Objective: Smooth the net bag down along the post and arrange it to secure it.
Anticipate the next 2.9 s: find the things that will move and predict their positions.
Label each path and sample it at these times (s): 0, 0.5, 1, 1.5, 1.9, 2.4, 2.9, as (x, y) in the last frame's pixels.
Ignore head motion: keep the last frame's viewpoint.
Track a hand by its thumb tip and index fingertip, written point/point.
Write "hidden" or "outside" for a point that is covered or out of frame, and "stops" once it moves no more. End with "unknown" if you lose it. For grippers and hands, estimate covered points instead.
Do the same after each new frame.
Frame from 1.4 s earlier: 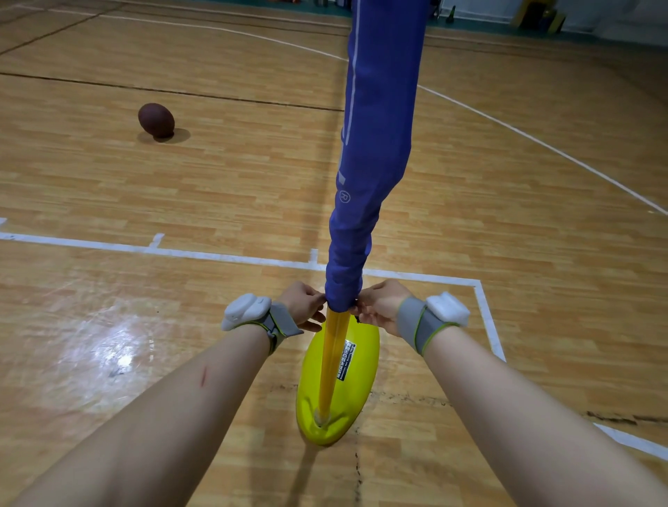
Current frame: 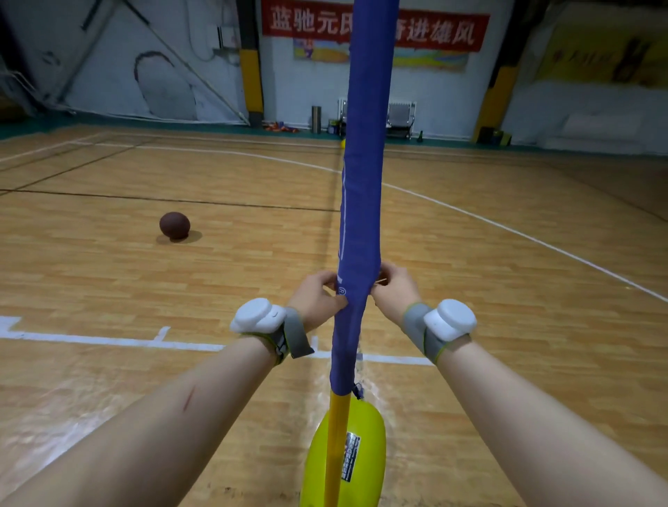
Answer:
blue fabric net sleeve: (364, 193) (362, 171) (363, 160) (364, 157) (369, 137) stops
left hand: (344, 294)/(350, 283) (355, 287)/(350, 281) (374, 253)/(353, 222) (376, 257)/(364, 237) (371, 227)/(348, 192) (358, 166)/(358, 148) (358, 192)/(351, 164)
right hand: (372, 281)/(359, 272) (351, 264)/(361, 256) (367, 234)/(364, 218) (380, 245)/(374, 229) (378, 222)/(376, 199) (374, 157)/(372, 158) (369, 197)/(368, 180)

